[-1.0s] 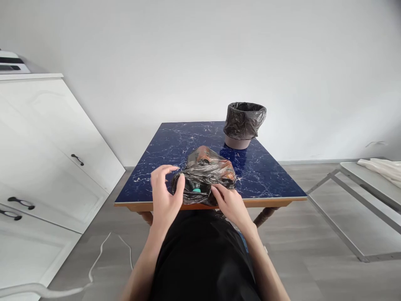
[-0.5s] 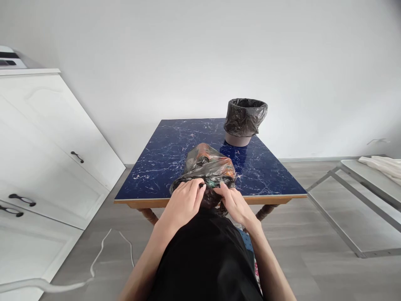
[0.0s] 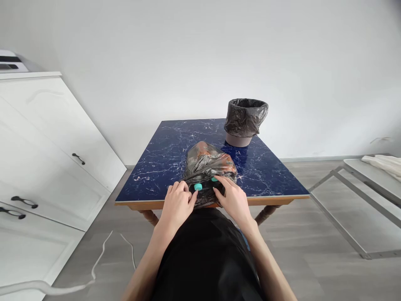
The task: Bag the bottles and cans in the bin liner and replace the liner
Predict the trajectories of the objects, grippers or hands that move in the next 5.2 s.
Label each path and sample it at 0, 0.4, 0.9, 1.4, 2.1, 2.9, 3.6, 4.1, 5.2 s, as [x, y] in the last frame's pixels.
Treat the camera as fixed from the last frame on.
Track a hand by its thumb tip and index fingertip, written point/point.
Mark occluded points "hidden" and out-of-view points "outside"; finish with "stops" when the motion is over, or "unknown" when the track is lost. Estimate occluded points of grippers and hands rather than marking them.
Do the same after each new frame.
black plastic bag: [207, 172] [203, 168] [202, 168] [199, 171] [196, 173] [196, 173] [196, 173] [199, 172] [200, 168]
clear bottle with teal cap: [198, 181] [198, 181] [196, 180] [186, 176] [139, 165] [145, 149] [151, 145] stops
left hand: [198, 192]/[191, 206] [202, 185]/[185, 170] [198, 182]/[190, 176] [188, 179]/[182, 182] [108, 153]/[119, 161] [145, 136]/[132, 135] [159, 157]/[145, 149] [189, 180]/[192, 184] [206, 183]/[211, 175]
right hand: [217, 187]/[213, 176] [215, 181]/[216, 169] [211, 178]/[217, 169] [207, 181]/[212, 171] [207, 183]/[211, 171] [207, 183]/[210, 171] [207, 183]/[209, 171] [207, 184]/[208, 171] [210, 182]/[212, 171]

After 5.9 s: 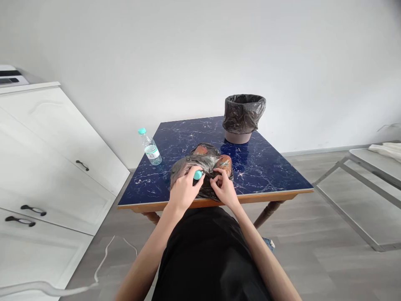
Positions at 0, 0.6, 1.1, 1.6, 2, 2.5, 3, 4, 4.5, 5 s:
black plastic bag: [202, 167] [203, 183] [197, 176] [197, 176] [197, 176] [196, 176] [196, 176] [199, 171] [199, 173] [200, 176]
clear bottle with teal cap: [200, 171] [173, 163] [133, 163] [144, 168] [143, 162] [141, 154] stops
orange soda can: [224, 165] [224, 165] [224, 165] [224, 165] [224, 165] [224, 165] [224, 165] [224, 165] [219, 171] [213, 179]
left hand: [202, 176]/[202, 171] [151, 153]/[143, 142] [123, 150]/[103, 142] [145, 158]/[130, 154] [156, 170]/[143, 170] [155, 165]/[144, 166] [143, 174]/[132, 171] [217, 181]/[225, 173] unknown
right hand: [211, 180]/[213, 171] [212, 180]/[213, 172] [212, 180]/[212, 172] [211, 180]/[212, 172] [211, 180]/[212, 172] [212, 181]/[212, 172] [212, 180]/[213, 172] [215, 182]/[214, 171] [231, 169]/[233, 165] [226, 169]/[229, 166]

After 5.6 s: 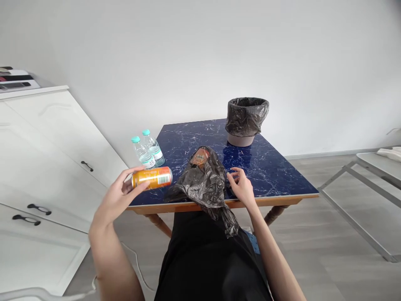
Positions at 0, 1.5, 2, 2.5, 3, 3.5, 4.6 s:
black plastic bag: [204, 182] [204, 182] [204, 182] [205, 182] [206, 182] [205, 185] [220, 188]
orange soda can: [200, 158] [200, 158] [200, 158] [200, 158] [203, 159] [206, 161] [157, 169]
left hand: [147, 183]/[144, 171] [159, 171]/[135, 160] [189, 215]/[195, 213] [204, 175]/[207, 162] unknown
right hand: [228, 175]/[231, 170] [228, 176]/[231, 170] [228, 176]/[231, 171] [228, 176]/[231, 170] [222, 179]/[224, 173] [228, 173]/[235, 163] [259, 169]/[247, 167]

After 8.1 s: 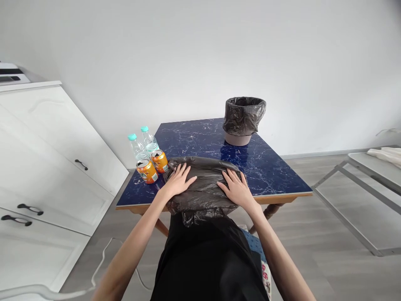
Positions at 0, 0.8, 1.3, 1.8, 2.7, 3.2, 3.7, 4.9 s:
black plastic bag: [204, 186] [216, 177] [216, 176] [207, 179] [210, 180] [205, 177] [213, 176] [230, 171]
left hand: [196, 178]/[191, 167] [196, 178]/[199, 170] [186, 201]/[206, 189] [180, 166]/[180, 165] [206, 175]/[205, 165] [189, 175]/[190, 166] [175, 173]/[177, 169] [219, 187]/[224, 173]
right hand: [219, 182]/[222, 172] [234, 173]/[241, 165] [234, 173]/[241, 166] [243, 184]/[241, 186] [217, 180]/[218, 170] [220, 177]/[221, 167] [195, 197]/[196, 177] [243, 167]/[237, 164]

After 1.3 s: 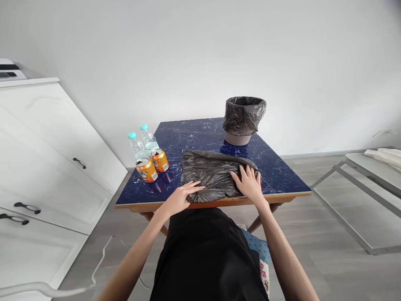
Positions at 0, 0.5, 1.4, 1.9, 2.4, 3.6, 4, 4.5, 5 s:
black plastic bag: [216, 175] [208, 178] [211, 179] [205, 176] [214, 175] [230, 170] [238, 176] [242, 172] [258, 165]
left hand: [186, 200]/[206, 189] [181, 165]/[180, 164] [206, 174]/[205, 164] [189, 174]/[190, 165] [175, 172]/[177, 168] [219, 186]/[224, 172] [230, 179]/[236, 167] [218, 173]/[219, 165] [198, 176]/[200, 168]
right hand: [234, 173]/[241, 166] [242, 183]/[241, 185] [217, 179]/[218, 169] [220, 176]/[221, 166] [194, 196]/[196, 176] [243, 166]/[237, 164] [237, 171]/[240, 155] [227, 172]/[231, 164] [242, 161]/[248, 157]

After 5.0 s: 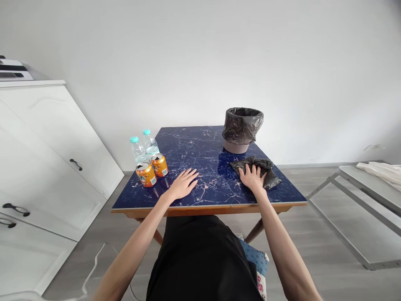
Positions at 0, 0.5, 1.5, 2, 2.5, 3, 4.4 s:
small bin with black liner: [241, 130] [241, 130] [241, 130] [241, 130] [241, 130] [238, 132] [205, 158]
left hand: [198, 182]/[200, 174] [183, 190]/[185, 181] [181, 189]/[183, 182] stops
right hand: [241, 169]/[246, 165] [215, 182]/[219, 174] [215, 184]/[217, 176] [215, 184]/[216, 176] [219, 146]/[219, 139] [234, 125]/[232, 127] [240, 166]/[237, 163]

